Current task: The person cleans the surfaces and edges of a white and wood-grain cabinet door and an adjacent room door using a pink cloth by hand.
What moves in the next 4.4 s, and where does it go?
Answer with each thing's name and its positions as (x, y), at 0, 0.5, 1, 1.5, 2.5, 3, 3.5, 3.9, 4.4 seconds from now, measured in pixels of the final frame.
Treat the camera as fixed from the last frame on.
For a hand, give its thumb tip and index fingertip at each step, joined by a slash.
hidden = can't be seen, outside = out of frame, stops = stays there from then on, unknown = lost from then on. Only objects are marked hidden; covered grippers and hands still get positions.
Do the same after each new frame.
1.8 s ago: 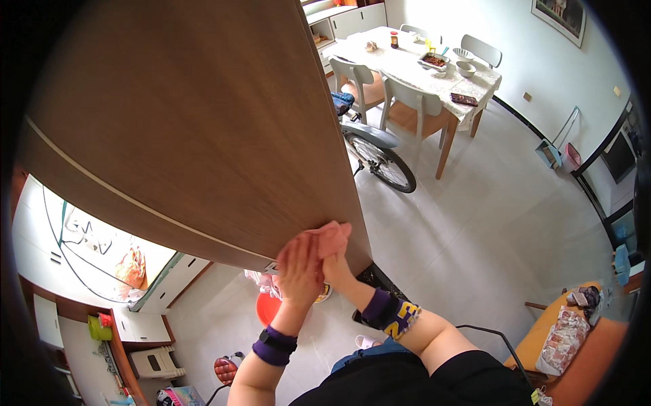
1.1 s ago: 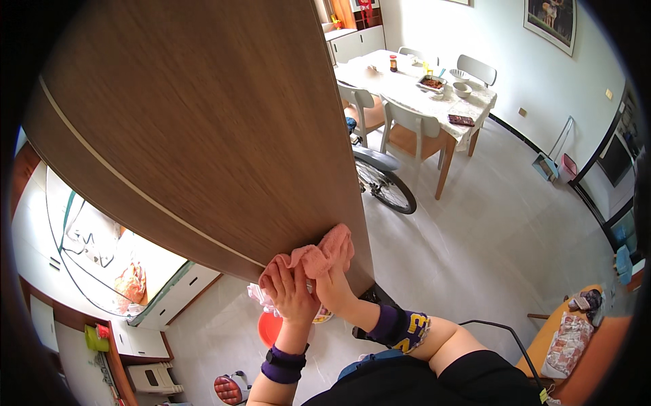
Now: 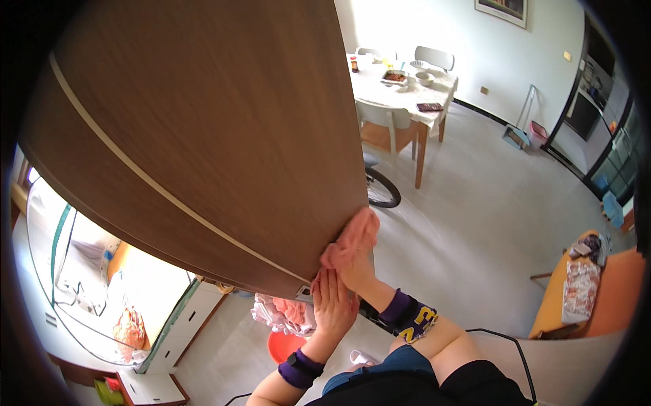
pink cleaning cloth: (352, 239) (360, 248) (365, 266) (368, 274) (359, 255) (368, 287) (349, 302) (341, 302) (348, 301)
left hand: (354, 296)/(340, 269) (351, 302)/(346, 285) (360, 305)/(355, 291) (364, 306)/(361, 292) (349, 298)/(344, 288) (351, 313)/(356, 301) (348, 317)/(347, 306) (335, 314)/(329, 308) (342, 315)/(338, 309)
right hand: (332, 246)/(364, 210) (333, 259)/(370, 225) (349, 270)/(369, 248) (358, 276)/(370, 260) (343, 279)/(349, 262) (360, 287)/(372, 280) (341, 302)/(343, 297) (341, 311)/(344, 297) (340, 311)/(347, 297)

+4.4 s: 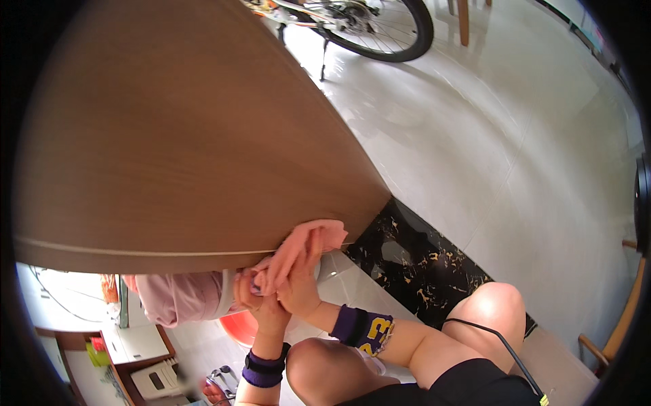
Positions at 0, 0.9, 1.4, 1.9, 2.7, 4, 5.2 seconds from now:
pink cleaning cloth: (298, 248) (254, 228) (316, 240) (280, 242) (313, 250) (357, 203) (275, 185)
left hand: (284, 280)/(266, 268) (262, 252)/(228, 237) (304, 278)/(289, 261) (278, 275)/(251, 256) (303, 295)/(285, 272) (351, 250)/(342, 222) (294, 335)/(243, 264)
right hand: (270, 272)/(297, 235) (246, 257)/(238, 225) (294, 261)/(314, 223) (263, 278)/(253, 258) (289, 279)/(299, 249) (346, 197)/(363, 185) (226, 214)/(275, 147)

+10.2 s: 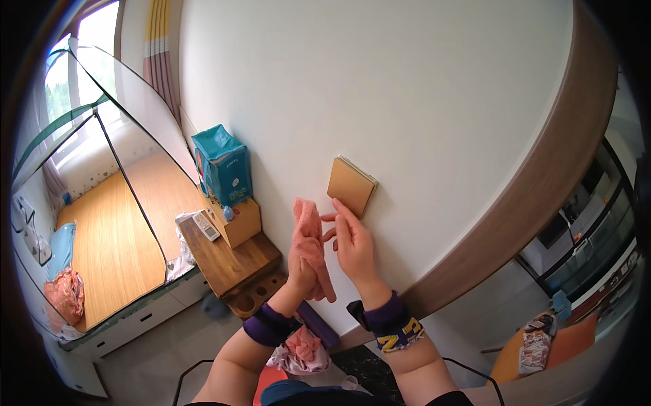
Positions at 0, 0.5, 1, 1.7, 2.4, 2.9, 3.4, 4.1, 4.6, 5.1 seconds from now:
pink cleaning cloth: (310, 247) (349, 196) (366, 204) (336, 196) (318, 194) (310, 228) (358, 267) (351, 232) (344, 234) (332, 274)
left hand: (315, 230)/(313, 202) (345, 189)/(352, 172) (362, 198)/(366, 179) (339, 176)/(342, 162) (312, 170)/(322, 168) (303, 211)/(310, 204) (323, 239)/(331, 214) (347, 233)/(344, 206) (347, 237)/(344, 206) (334, 271)/(337, 242)
right hand: (340, 220)/(332, 204) (339, 217)/(331, 208) (333, 220)/(335, 211) (336, 217)/(326, 216) (338, 216)/(326, 217) (336, 221)/(331, 205) (374, 255)/(374, 235) (357, 223)/(373, 192) (359, 223)/(370, 193) (345, 268)/(347, 243)

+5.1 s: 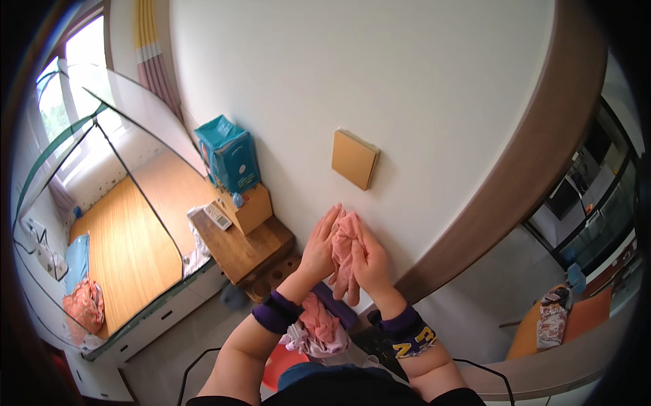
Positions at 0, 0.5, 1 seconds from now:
pink cleaning cloth: (346, 250) (322, 305) (354, 325)
left hand: (348, 247)/(349, 217) (310, 312)/(313, 308) (330, 334)/(326, 327)
right hand: (358, 242)/(358, 216) (329, 297)/(326, 268) (378, 328)/(383, 314)

